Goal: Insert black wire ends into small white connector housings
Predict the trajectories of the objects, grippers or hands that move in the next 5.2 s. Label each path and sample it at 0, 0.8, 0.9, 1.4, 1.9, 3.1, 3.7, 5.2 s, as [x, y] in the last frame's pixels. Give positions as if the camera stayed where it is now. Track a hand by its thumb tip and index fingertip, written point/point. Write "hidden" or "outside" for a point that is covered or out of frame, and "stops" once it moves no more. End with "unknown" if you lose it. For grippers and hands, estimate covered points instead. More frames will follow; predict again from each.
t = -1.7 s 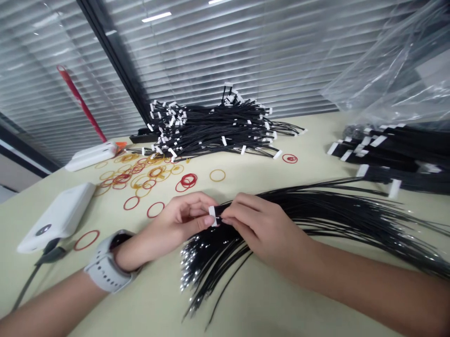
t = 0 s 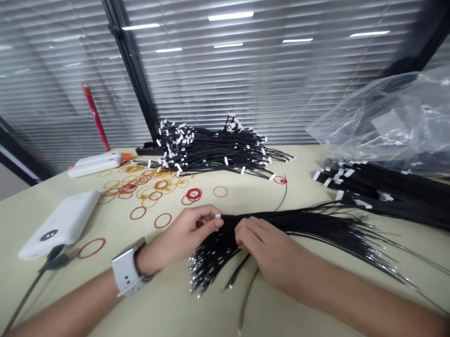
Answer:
small white connector housing: [218, 216] [219, 224] [218, 221] [215, 213] [215, 216] [215, 218] [216, 218] [217, 226]
small bunch of black wires: [250, 242] [249, 230] [248, 231] [252, 225] [250, 225] [251, 229] stops
left hand: [223, 220]/[223, 229] [224, 231]/[227, 229] [224, 228]/[226, 227] [221, 221]/[219, 225] [221, 226]/[219, 228] [221, 228]/[219, 233] [223, 228]/[220, 233] [225, 238]/[226, 238]
right hand: [255, 243]/[241, 250] [245, 230]/[237, 235] [245, 230]/[241, 237] [249, 224]/[248, 233] [249, 224]/[248, 233] [250, 230]/[251, 239] stops

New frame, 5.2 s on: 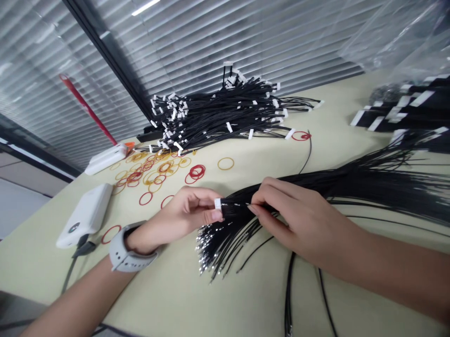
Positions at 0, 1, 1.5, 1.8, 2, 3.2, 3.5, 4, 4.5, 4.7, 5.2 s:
small white connector housing: [217, 203] [220, 204] [220, 207] [220, 207] [220, 206] [229, 221] [227, 210] [223, 203] [223, 204] [224, 205] [228, 214]
small bunch of black wires: [259, 206] [259, 209] [258, 210] [258, 210] [258, 210] [254, 219] [260, 203] [254, 206] [257, 208] [256, 210] [255, 215]
left hand: [228, 215]/[229, 215] [229, 216]/[231, 214] [230, 218]/[233, 216] [230, 218]/[237, 215] [229, 219]/[237, 215] [236, 228]/[240, 218] [238, 222]/[241, 223] [234, 212]/[237, 217] [233, 212]/[236, 218] [234, 216]/[238, 222] [238, 223]/[246, 224]
right hand: [257, 205]/[259, 214] [256, 209]/[263, 220] [255, 210]/[262, 220] [255, 210]/[262, 222] [254, 212]/[261, 223] [250, 218]/[255, 228] [259, 201]/[258, 211] [264, 216]/[248, 218] [259, 212]/[258, 219] [256, 211]/[255, 218] [259, 218]/[253, 223]

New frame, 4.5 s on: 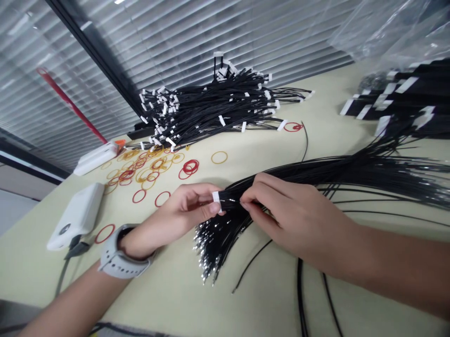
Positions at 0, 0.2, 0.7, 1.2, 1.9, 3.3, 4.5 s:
small white connector housing: [216, 197] [216, 198] [221, 206] [222, 212] [222, 202] stops
small bunch of black wires: [250, 199] [249, 201] [247, 206] [248, 210] [249, 203] [249, 202] [251, 199]
left hand: [226, 204]/[229, 210] [227, 208]/[231, 213] [231, 215]/[238, 215] [234, 220]/[244, 217] [232, 211]/[233, 218] stops
right hand: [251, 202]/[250, 210] [248, 201]/[247, 209] [251, 209]/[246, 214] [253, 214]/[248, 220] [247, 206]/[247, 212] [257, 204]/[244, 211] unknown

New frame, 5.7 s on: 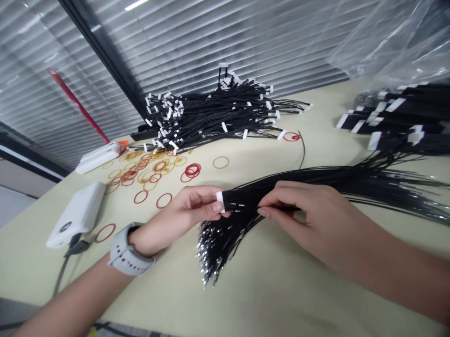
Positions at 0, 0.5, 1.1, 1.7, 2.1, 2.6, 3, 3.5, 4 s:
small white connector housing: [220, 199] [219, 200] [218, 200] [218, 202] [219, 204] [216, 203] [216, 203] [219, 209] [222, 211]
small bunch of black wires: [253, 201] [254, 201] [252, 201] [253, 204] [253, 204] [251, 204] [251, 203] [252, 208] [252, 211]
left hand: [226, 205]/[234, 209] [226, 205]/[233, 207] [224, 205]/[231, 203] [226, 206]/[234, 204] [227, 211]/[233, 211] [220, 207]/[230, 203] [221, 209]/[229, 203] [224, 214]/[232, 207] [228, 219]/[238, 207]
right hand: [268, 206]/[263, 216] [268, 206]/[266, 218] [270, 207]/[265, 214] [276, 208]/[264, 214] [273, 205]/[268, 213] [275, 206]/[265, 214] [272, 206]/[267, 211] [273, 210]/[266, 216] [264, 214]/[261, 222]

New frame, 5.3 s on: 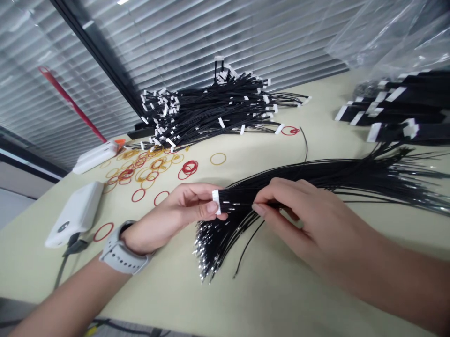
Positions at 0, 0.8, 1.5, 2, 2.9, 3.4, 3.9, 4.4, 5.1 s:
small white connector housing: [216, 200] [217, 206] [221, 209] [225, 217] [221, 206] [220, 205] [222, 207] [223, 213] [224, 217]
small bunch of black wires: [246, 200] [247, 205] [247, 208] [245, 216] [245, 207] [247, 204] [247, 207] [247, 212] [245, 217]
left hand: [221, 206]/[230, 202] [224, 212]/[234, 201] [228, 216]/[239, 205] [231, 227]/[243, 211] [225, 211]/[236, 202] [227, 211]/[236, 200] [228, 214]/[237, 203] [228, 221]/[238, 206] [231, 227]/[239, 211]
right hand: [263, 207]/[263, 219] [261, 214]/[262, 226] [255, 219]/[254, 232] [253, 219]/[255, 233] [252, 218]/[250, 222] [264, 210]/[256, 218] [271, 222]/[254, 226] [265, 224]/[256, 232] [264, 226]/[250, 236]

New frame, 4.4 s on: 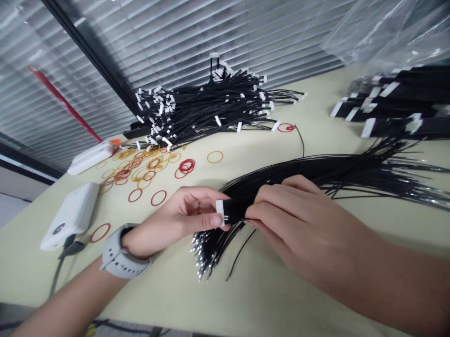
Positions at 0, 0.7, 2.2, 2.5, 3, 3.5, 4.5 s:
small white connector housing: [220, 211] [220, 215] [219, 201] [218, 203] [222, 211] [221, 208] hidden
small bunch of black wires: [243, 210] [242, 214] [241, 201] [241, 202] [240, 209] [240, 208] [372, 77]
left hand: [225, 219]/[235, 204] [227, 225]/[235, 209] [224, 208]/[233, 195] [225, 210]/[232, 196] [227, 220]/[236, 203] [230, 219]/[236, 205] [319, 220]/[308, 158]
right hand: [262, 221]/[253, 229] [261, 223]/[247, 233] [256, 210]/[247, 213] [259, 211]/[246, 216] [258, 213]/[246, 221] [253, 212]/[242, 205] unknown

